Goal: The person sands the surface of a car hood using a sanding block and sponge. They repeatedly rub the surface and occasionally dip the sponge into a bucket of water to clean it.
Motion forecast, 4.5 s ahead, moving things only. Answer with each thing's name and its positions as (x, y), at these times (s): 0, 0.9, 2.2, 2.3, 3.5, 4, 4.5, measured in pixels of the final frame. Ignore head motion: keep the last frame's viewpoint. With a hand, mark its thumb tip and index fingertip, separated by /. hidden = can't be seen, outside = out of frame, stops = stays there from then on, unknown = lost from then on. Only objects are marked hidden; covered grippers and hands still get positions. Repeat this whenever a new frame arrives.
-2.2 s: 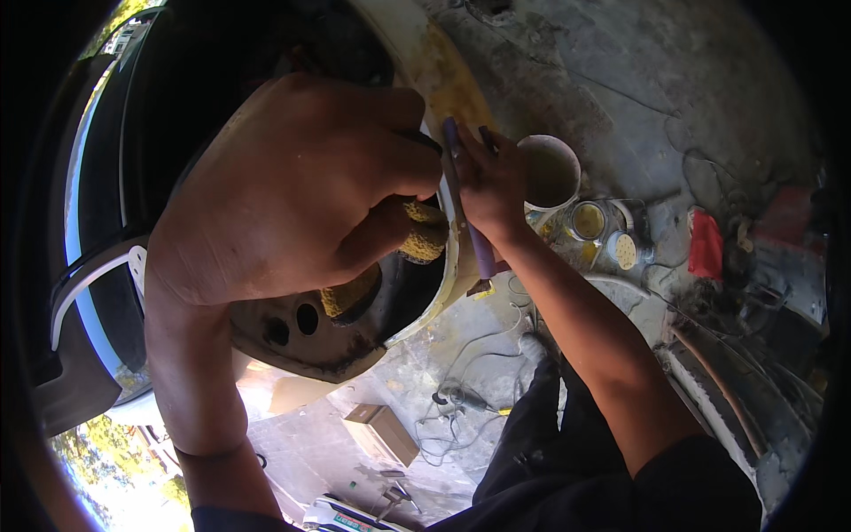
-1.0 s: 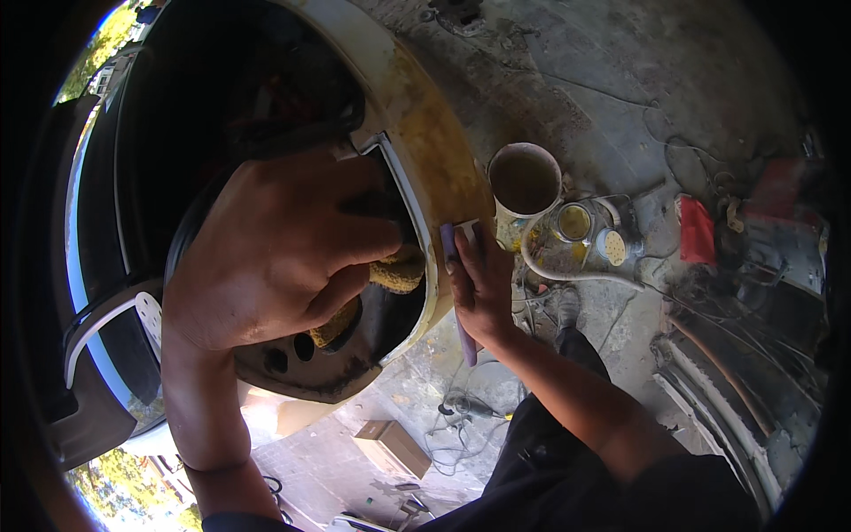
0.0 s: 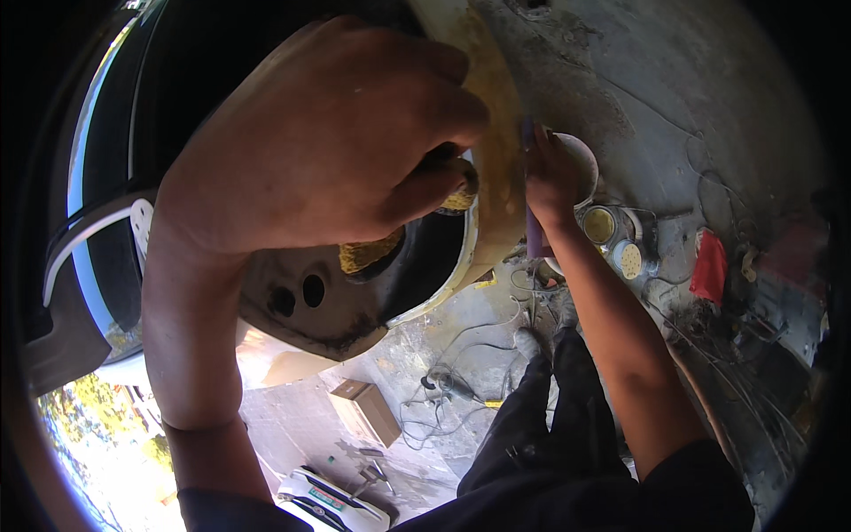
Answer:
purple sanding block: (531, 193) (493, 257) (492, 210) (497, 234) (501, 244) (523, 201) (495, 274)
yellow sponge cloth with black edge: (403, 221) (395, 234) (399, 219) (399, 222) (401, 221) (408, 216) (399, 262)
left hand: (445, 165)/(449, 137) (447, 176)/(455, 147) (424, 164)/(439, 155) (427, 163)/(441, 154) (415, 172)/(435, 161) (415, 178)/(436, 164) (445, 202)/(453, 175)
right hand: (521, 163)/(520, 140) (494, 201)/(500, 167) (490, 168)/(494, 138) (493, 178)/(498, 147) (506, 191)/(514, 164) (515, 173)/(524, 148) (508, 219)/(518, 190)

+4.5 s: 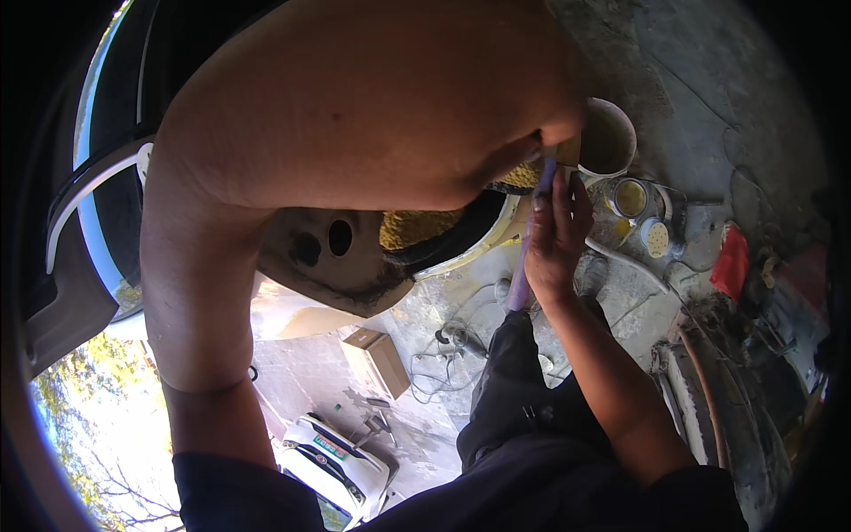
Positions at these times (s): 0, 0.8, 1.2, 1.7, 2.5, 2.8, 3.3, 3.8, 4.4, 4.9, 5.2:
purple sanding block: (532, 234) (496, 238) (490, 250) (536, 204) (539, 174) (540, 171) (519, 215) (533, 177) (526, 191) (528, 207) (530, 191)
yellow sponge cloth with black edge: (452, 213) (453, 243) (449, 236) (454, 237) (450, 226) (449, 223) (451, 220) (448, 217) (444, 218) (452, 181) (467, 166)
left hand: (509, 150)/(523, 122) (513, 208)/(523, 189) (499, 201)/(510, 185) (502, 204)/(514, 191) (500, 188)/(519, 170) (503, 187)/(521, 165) (510, 191)/(525, 166) (505, 187)/(520, 161) (510, 181)/(528, 156) (506, 142)/(521, 107) (514, 131)/(530, 100)
right hand: (550, 179)/(563, 150) (533, 189)/(553, 169) (527, 198)/(549, 174) (543, 169)/(562, 144) (548, 142)/(557, 118) (552, 141)/(560, 119) (545, 149)/(554, 125) (539, 139)/(547, 114) (538, 140)/(545, 114) (525, 156)/(536, 126) (530, 153)/(537, 120)

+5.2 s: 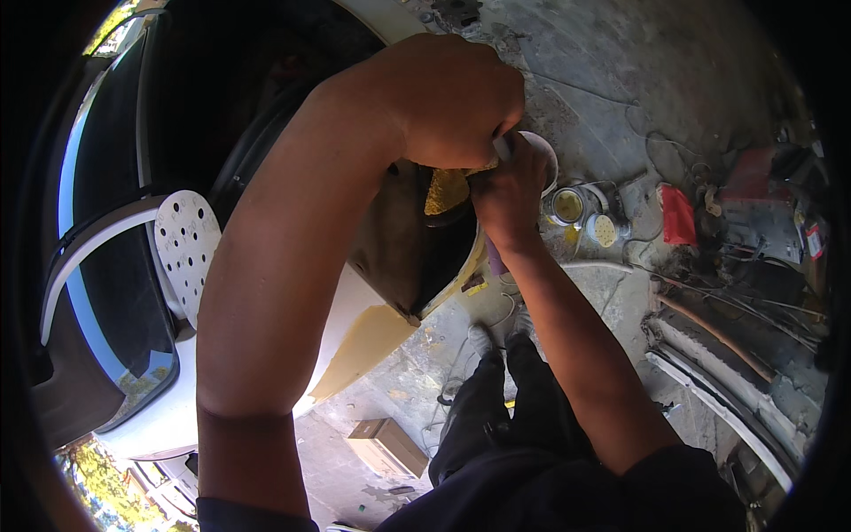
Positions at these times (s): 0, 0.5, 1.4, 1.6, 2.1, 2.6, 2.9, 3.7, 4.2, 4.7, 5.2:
purple sanding block: (491, 210) (497, 239) (502, 245) (498, 225) (500, 251) (487, 262) (505, 226) (477, 267) (478, 258) (487, 242) (465, 281)
yellow sponge cloth with black edge: (452, 184) (462, 185) (468, 188) (462, 184) (462, 184) (446, 183) (453, 218) (452, 225) (454, 264) (448, 248) (451, 247)
left hand: (478, 148)/(482, 126) (485, 151)/(494, 125) (491, 148)/(498, 137) (488, 149)/(496, 139) (484, 149)/(489, 139) (475, 146)/(481, 132) (488, 184)/(500, 171) (479, 202)/(485, 192) (475, 240)/(492, 230) (485, 231)/(489, 222) (488, 228)/(490, 214)
right hand: (481, 182)/(479, 153) (481, 189)/(486, 167) (484, 195)/(486, 183) (482, 195)/(487, 179) (485, 206)/(487, 188) (479, 212)/(488, 185) (505, 191)/(507, 169) (485, 219)/(494, 192) (494, 225)/(508, 203) (492, 223)/(508, 201) (482, 231)/(491, 206)

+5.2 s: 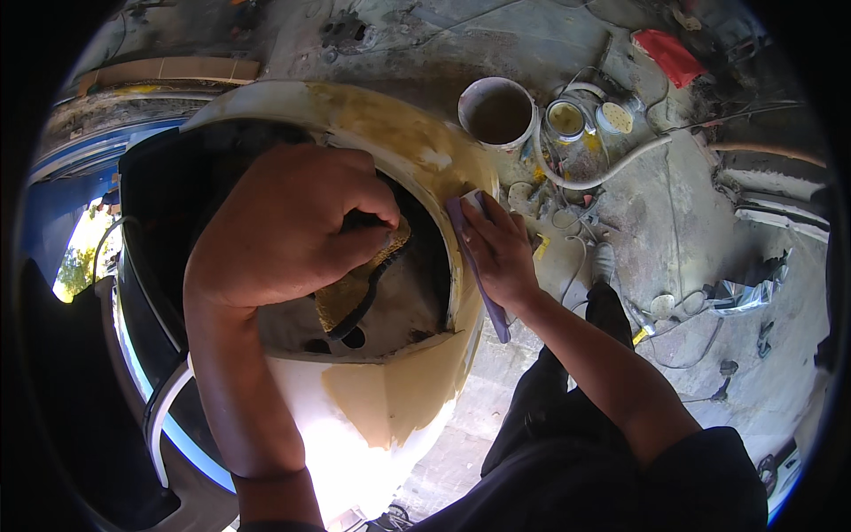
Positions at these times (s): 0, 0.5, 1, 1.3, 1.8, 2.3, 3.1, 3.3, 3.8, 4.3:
purple sanding block: (476, 269) (466, 221) (474, 239) (460, 209) (473, 286) (476, 264) (479, 217) (468, 274) (481, 224) (468, 290)
yellow sponge cloth with black edge: (359, 279) (362, 277) (359, 272) (358, 270) (368, 288) (381, 314) (379, 299) stops
left hand: (382, 238)/(384, 220) (379, 237)/(388, 216) (380, 235)/(386, 214) (379, 234)/(386, 212) (384, 250)/(396, 231) (395, 269)/(412, 261) (391, 258)/(406, 249) (395, 255)/(408, 243) (388, 254)/(400, 241) (391, 254)/(399, 240)
right hand: (460, 212)/(454, 183) (453, 196)/(443, 169) (453, 206)/(442, 180) (446, 193)/(432, 167) (469, 233)/(469, 201) (473, 220)/(472, 190) (474, 194)/(476, 168) (468, 211)/(470, 183) (481, 197)/(486, 170) (473, 225)/(478, 196)

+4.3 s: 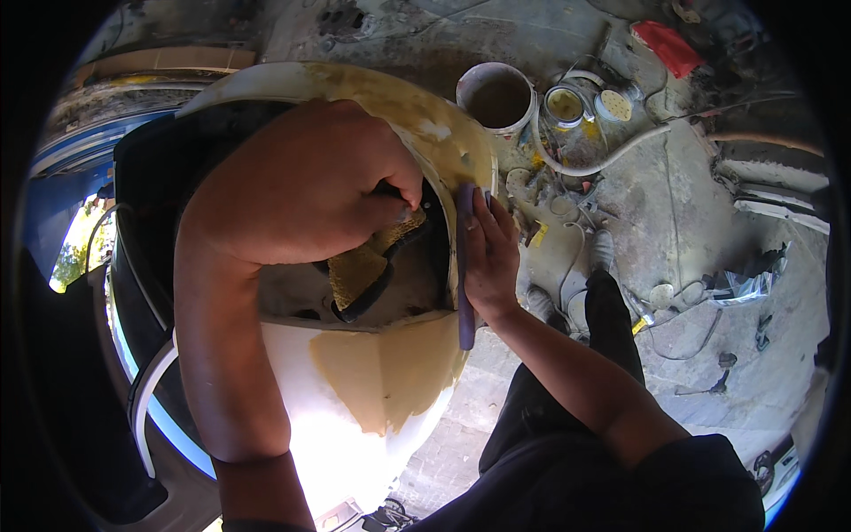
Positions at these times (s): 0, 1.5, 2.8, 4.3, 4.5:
purple sanding block: (467, 266) (476, 180) (482, 197) (486, 214) (469, 276)
yellow sponge cloth with black edge: (371, 258) (372, 250) (370, 251) (357, 244) (356, 245)
right hand: (472, 198)/(477, 170) (467, 152)/(467, 127) (477, 167)/(478, 138) (483, 188)/(489, 160) (476, 218)/(478, 191)

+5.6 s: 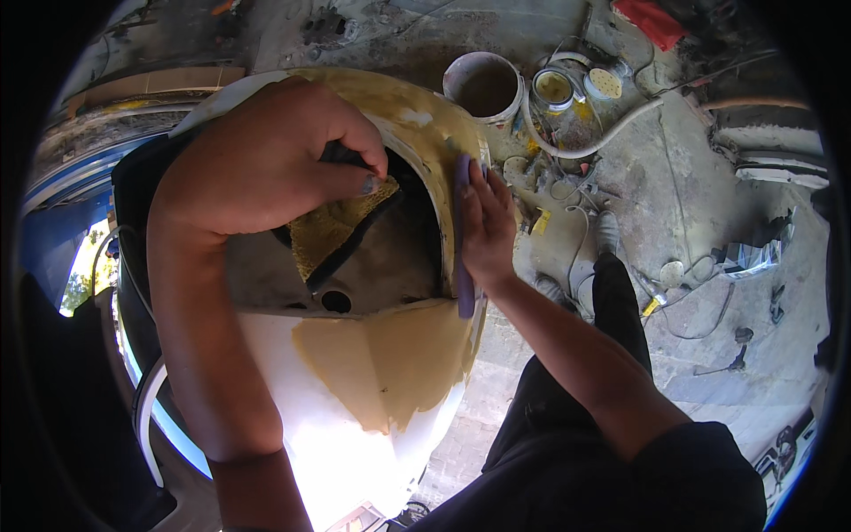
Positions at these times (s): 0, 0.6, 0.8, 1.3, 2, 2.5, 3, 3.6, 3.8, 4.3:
purple sanding block: (465, 237) (480, 192) (470, 236) (482, 175) (478, 179) (483, 171) (478, 179) (474, 228) (476, 158) (466, 122)
yellow sponge cloth with black edge: (335, 226) (341, 228) (349, 228) (345, 223) (346, 231) (343, 206) (344, 200) (448, 159) (437, 160) (428, 169)
left hand: (348, 188)/(365, 171) (364, 188)/(370, 176) (357, 191)/(370, 173) (358, 190)/(372, 170) (350, 198)/(366, 175) (347, 184)/(363, 153) (346, 173)/(353, 145) (445, 140)/(436, 134) (437, 159)/(419, 148) (416, 160)/(402, 149)
right hand: (470, 179)/(476, 152) (486, 167)/(486, 151) (480, 187)/(483, 164) (487, 149)/(488, 132) (487, 146)/(486, 132) (490, 151)/(491, 137) (485, 154)/(486, 132) (473, 179)/(479, 148) (465, 141)/(466, 112) (452, 107)/(441, 79)

